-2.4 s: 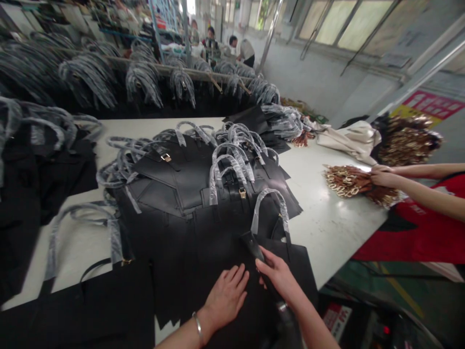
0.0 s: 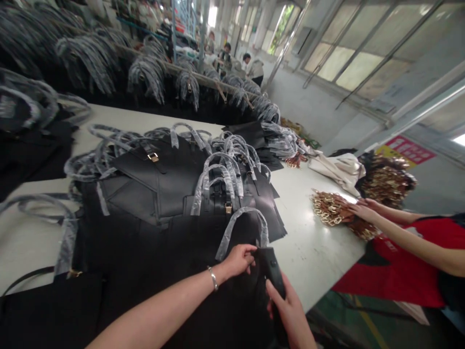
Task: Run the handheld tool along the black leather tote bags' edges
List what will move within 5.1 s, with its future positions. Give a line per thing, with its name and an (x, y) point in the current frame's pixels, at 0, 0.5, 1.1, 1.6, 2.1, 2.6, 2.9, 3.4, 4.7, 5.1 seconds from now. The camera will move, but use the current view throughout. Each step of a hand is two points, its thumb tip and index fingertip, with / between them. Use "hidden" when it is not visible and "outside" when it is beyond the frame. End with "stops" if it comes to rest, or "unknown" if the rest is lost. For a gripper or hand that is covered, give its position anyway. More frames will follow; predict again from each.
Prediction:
black handheld trimmer with hose: (273, 276) (279, 284) (258, 334) (248, 328) (232, 310) (217, 292) (220, 290) (221, 283) (226, 291) (245, 301)
black leather tote bag panel: (236, 305) (232, 317) (222, 347) (219, 348) (213, 342) (214, 345) (213, 347) (211, 343) (216, 345) (222, 340)
left hand: (254, 260)/(260, 254) (241, 281)/(250, 287) (236, 310)/(229, 302) (229, 309)/(233, 294) (194, 275)/(201, 260) (203, 273)/(202, 270) (205, 280)/(207, 273) (208, 280)/(210, 273) (212, 284)/(213, 280) (217, 285)/(214, 283)
right hand: (265, 279)/(271, 269) (270, 292)/(279, 277) outside/(261, 322) (241, 342)/(250, 312) unknown

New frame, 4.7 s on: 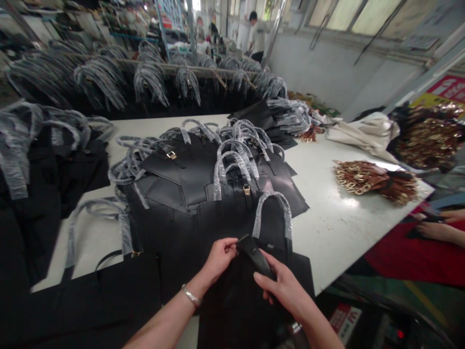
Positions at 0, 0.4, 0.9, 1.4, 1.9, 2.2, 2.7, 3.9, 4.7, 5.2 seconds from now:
black handheld trimmer with hose: (256, 258) (274, 261) (326, 275) (305, 277) (281, 253) (275, 260) (260, 259) (286, 253) (328, 288) (300, 279)
black leather tote bag panel: (254, 299) (254, 288) (251, 285) (249, 282) (249, 281) (249, 282) (254, 278) (250, 283) (254, 280) (231, 277)
right hand: (254, 274)/(254, 250) (274, 283)/(272, 249) (322, 285)/(328, 272) (301, 288)/(305, 268) (271, 244)/(271, 238) (268, 261)/(267, 248) (255, 260)/(253, 249) (280, 258)/(283, 243) (324, 299)/(326, 288) unknown

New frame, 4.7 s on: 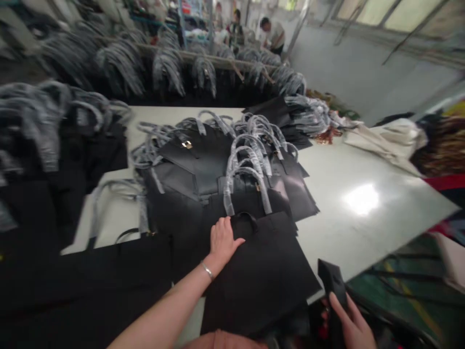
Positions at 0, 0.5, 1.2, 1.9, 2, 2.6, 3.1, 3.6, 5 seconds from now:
black handheld trimmer with hose: (334, 289) (306, 276) (271, 260) (280, 250) (280, 251) (280, 245) (300, 248) (306, 245) (261, 268)
black leather tote bag panel: (258, 271) (236, 267) (121, 293) stops
black leather tote bag panel: (217, 211) (217, 211) (217, 211) (239, 270) (239, 271) (241, 272) (245, 271) (246, 273) (249, 287)
left hand: (242, 236)/(231, 219) (221, 246)/(223, 228) (174, 225)/(175, 218) (240, 278)/(243, 264) (241, 276)/(246, 262) (242, 276)/(248, 265) (240, 276)/(248, 265) (241, 276)/(248, 265) (234, 278)/(243, 268)

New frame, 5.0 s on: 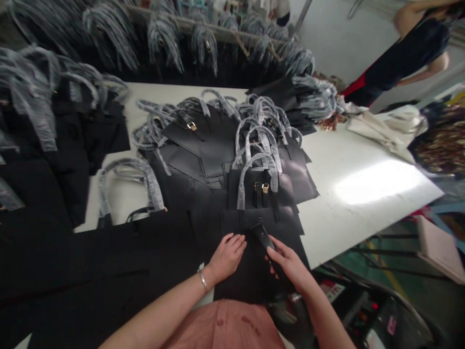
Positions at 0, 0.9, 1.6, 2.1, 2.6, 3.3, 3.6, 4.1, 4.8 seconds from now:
black handheld trimmer with hose: (266, 243) (235, 227) (235, 230) (247, 230) (237, 233) (236, 231) (235, 229) (241, 225) (240, 206)
black leather tote bag panel: (258, 257) (252, 253) (257, 252) (259, 251) (260, 251) (258, 251) (259, 250) (258, 248) (255, 247)
left hand: (241, 252)/(248, 244) (242, 256)/(248, 249) (243, 255)/(247, 250) (235, 243)/(243, 237) (224, 218)/(222, 219) (225, 236)/(228, 234) (227, 241)/(230, 236) stops
right hand: (267, 247)/(266, 236) (232, 227)/(233, 219) (232, 232)/(232, 222) (247, 233)/(250, 222) (237, 239)/(237, 228) (236, 233)/(237, 223) (234, 229)/(235, 220) (239, 224)/(239, 215) (239, 208)/(242, 198)

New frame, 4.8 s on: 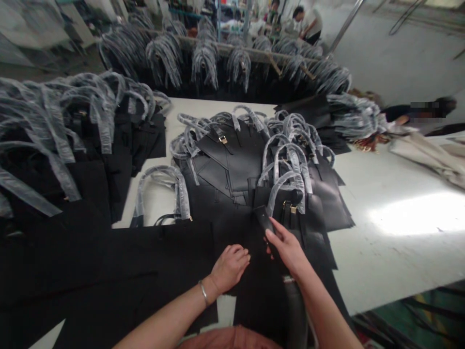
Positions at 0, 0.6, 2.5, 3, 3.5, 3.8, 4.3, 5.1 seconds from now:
black handheld trimmer with hose: (267, 227) (301, 256) (313, 273) (324, 264) (324, 256) (323, 257) (331, 267) (329, 245)
left hand: (248, 262)/(252, 259) (248, 260)/(248, 264) (278, 218)/(279, 222) (280, 251)/(274, 258) (279, 239)/(277, 244) stops
right hand: (267, 230)/(269, 218) (301, 250)/(298, 242) (311, 284)/(314, 265) (318, 260)/(319, 251) (318, 254)/(320, 244) (316, 251)/(316, 242) (325, 264)/(325, 252) (322, 247)/(325, 235)

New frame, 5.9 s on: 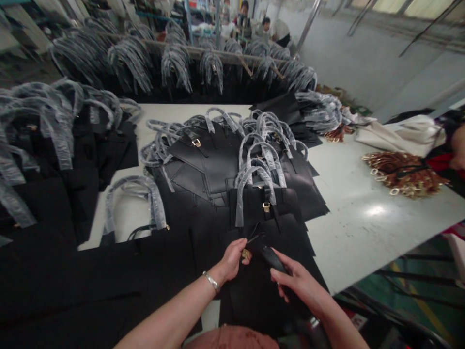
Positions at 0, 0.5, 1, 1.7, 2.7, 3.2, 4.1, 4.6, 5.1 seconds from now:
black handheld trimmer with hose: (273, 260) (281, 255) (280, 256) (280, 251) (310, 277) (340, 295) (300, 266) (295, 259) (276, 249)
black leather tote bag panel: (265, 276) (265, 278) (266, 278) (267, 279) (274, 282) (258, 301) (261, 276) stops
left hand: (250, 236)/(250, 246) (255, 247)/(253, 248) (256, 256)/(253, 245) (256, 257)/(251, 243) (258, 237)/(259, 236) (288, 212)/(274, 224) (255, 266)/(264, 259) (255, 268)/(265, 259) (256, 270)/(265, 259)
right hand: (270, 264)/(267, 244) (278, 265)/(277, 245) (276, 267)/(277, 248) (276, 263)/(280, 244) (308, 285)/(304, 297) (340, 302)/(340, 294) (299, 261)/(294, 253) (295, 261)/(294, 251) (278, 252)/(276, 242)

